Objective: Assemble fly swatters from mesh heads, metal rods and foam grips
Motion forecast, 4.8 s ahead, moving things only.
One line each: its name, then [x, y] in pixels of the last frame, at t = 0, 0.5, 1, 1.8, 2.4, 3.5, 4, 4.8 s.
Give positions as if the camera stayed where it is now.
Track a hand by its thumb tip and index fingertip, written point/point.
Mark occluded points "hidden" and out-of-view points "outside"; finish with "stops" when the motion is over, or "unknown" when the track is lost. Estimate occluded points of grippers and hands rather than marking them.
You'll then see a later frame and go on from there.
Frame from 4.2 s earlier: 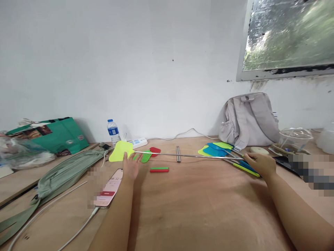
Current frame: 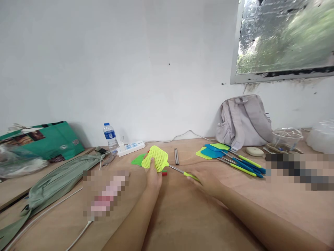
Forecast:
yellow-green telescopic fly swatter: [171, 167] [203, 147] [211, 149] [225, 153] stops
green foam grip: [164, 172] [164, 172] [164, 172] [158, 171] [161, 157] [169, 145] [173, 150] [172, 148]
telescopic metal rod: [177, 156] [177, 156] [177, 156] [177, 156] [187, 151] [188, 158] [190, 164] [183, 166]
left hand: [153, 158]/[147, 153] [156, 161]/[159, 160] [152, 167]/[157, 166] [158, 171]/[161, 172] [157, 171]/[161, 170] [169, 172]/[173, 166] [176, 178]/[179, 174] [176, 172]/[177, 172]
right hand: [189, 178]/[187, 176] [216, 157]/[214, 155] unknown

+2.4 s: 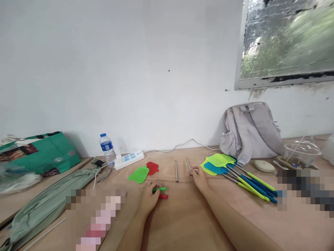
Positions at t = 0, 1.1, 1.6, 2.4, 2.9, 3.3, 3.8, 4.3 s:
green mesh swatter head: [139, 174] [139, 174] [139, 174] [139, 174] [139, 174] [137, 172] [154, 166] [165, 170]
green foam grip: [160, 189] [170, 179] [174, 188] [174, 182] [172, 174] [202, 169] [201, 158] [199, 146]
telescopic metal rod: [189, 167] [190, 178] [193, 187] [185, 186] [185, 169] [192, 157] [184, 162] [181, 162]
left hand: [156, 191]/[161, 189] [169, 195]/[174, 187] [178, 205]/[181, 199] [178, 197]/[179, 194] [159, 184]/[159, 177] [148, 171]/[144, 167] [153, 169]/[158, 170] [168, 171]/[169, 176]
right hand: [190, 168]/[190, 168] [182, 178]/[177, 180] [179, 190]/[175, 200] [191, 175]/[194, 186] [184, 164]/[184, 173] [189, 162]/[190, 163] [186, 167]/[180, 166] [183, 170]/[179, 170]

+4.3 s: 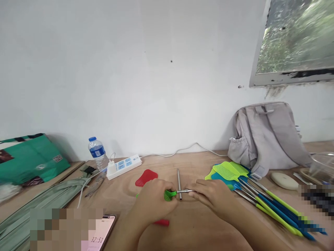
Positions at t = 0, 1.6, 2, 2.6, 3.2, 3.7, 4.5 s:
green mesh swatter head: [167, 195] [172, 159] [156, 173] [119, 164] [77, 169] [71, 178] [105, 179]
green foam grip: [229, 188] [233, 195] hidden hidden hidden [233, 160] [265, 169]
telescopic metal rod: [190, 191] [199, 174] [184, 192] [172, 184] [167, 179] [163, 166] [182, 174]
left hand: [172, 197]/[173, 204] [191, 187]/[192, 183] [168, 173]/[171, 181] [135, 159]/[131, 171] [103, 161]/[94, 171] [91, 167]/[89, 175] [128, 172]/[124, 180]
right hand: [191, 195]/[186, 194] [199, 179]/[192, 173] unknown

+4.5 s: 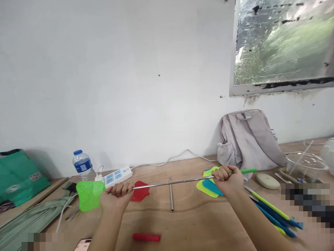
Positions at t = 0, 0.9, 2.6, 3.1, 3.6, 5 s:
green mesh swatter head: [90, 195] [74, 198] [81, 187] [77, 187] [107, 178] [145, 178]
green foam grip: [247, 171] [261, 164] [263, 171] [263, 173] [244, 171] [188, 210]
telescopic metal rod: [172, 183] [173, 180] [181, 178] [180, 178] [180, 174] [169, 198]
left hand: [117, 185]/[112, 195] [99, 189]/[93, 198] unknown
right hand: [227, 166]/[232, 176] [240, 164]/[246, 169] [278, 165]/[280, 171] [272, 167]/[278, 174] [266, 166]/[269, 171] [191, 217]/[190, 211]

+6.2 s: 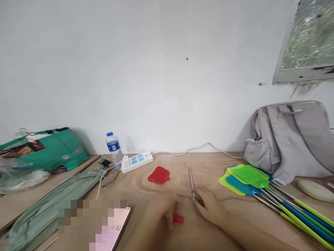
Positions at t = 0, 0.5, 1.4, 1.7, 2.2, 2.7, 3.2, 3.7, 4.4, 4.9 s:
red foam grip: [175, 218] [172, 207] [186, 181] [188, 181] [198, 185] [206, 188] [198, 182] [226, 206] [215, 197] [210, 195]
telescopic metal rod: [192, 183] [194, 175] [208, 165] [208, 166] [212, 181] [216, 182] [211, 176] [201, 183] [185, 191] [182, 189]
left hand: [171, 229]/[174, 216] [178, 206]/[181, 206] [188, 181]/[193, 184] [193, 181]/[194, 184] [201, 186]/[203, 188] [208, 189]/[208, 194] [196, 179]/[193, 173] [167, 177]/[162, 172] [169, 180]/[155, 171] [169, 178]/[156, 171]
right hand: [196, 200]/[192, 196] [194, 175]/[196, 173] [198, 171]/[200, 170] [196, 174]/[199, 171] [221, 166]/[226, 178] [222, 166]/[227, 179] [200, 171]/[203, 176] [199, 189]/[200, 190] [192, 195]/[183, 191] [189, 194]/[179, 186]

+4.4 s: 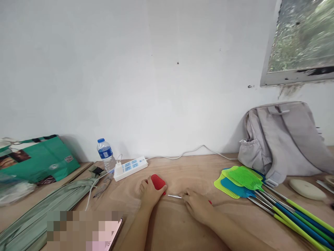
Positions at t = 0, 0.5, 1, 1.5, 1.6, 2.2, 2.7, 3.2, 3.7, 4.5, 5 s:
red mesh swatter head: [158, 183] [158, 183] [164, 178] [165, 189] [164, 191] [167, 185] [172, 179] [158, 182] [137, 169] [90, 176] [86, 173]
red foam grip: [210, 203] [205, 202] hidden hidden hidden [262, 178] [243, 178] hidden hidden hidden [258, 174]
telescopic metal rod: [181, 197] [178, 195] [191, 180] [211, 191] [213, 194] [210, 183] [200, 179] [199, 185] [192, 173] [176, 175] [178, 173]
left hand: [164, 186]/[150, 177] [163, 184]/[150, 177] [163, 173]/[160, 172] [170, 187]/[166, 181] [169, 189]/[165, 183] [174, 181]/[167, 178] [178, 178]/[177, 163] [184, 188]/[184, 187] [159, 174]/[161, 176] [146, 175]/[152, 174] [140, 175]/[143, 173]
right hand: [187, 201]/[178, 198] [184, 201]/[174, 193] [194, 183]/[188, 182] [218, 195]/[205, 187] [221, 196]/[208, 187] [214, 186]/[208, 183] [201, 181]/[200, 180] [198, 189]/[195, 189] [222, 173]/[217, 172] unknown

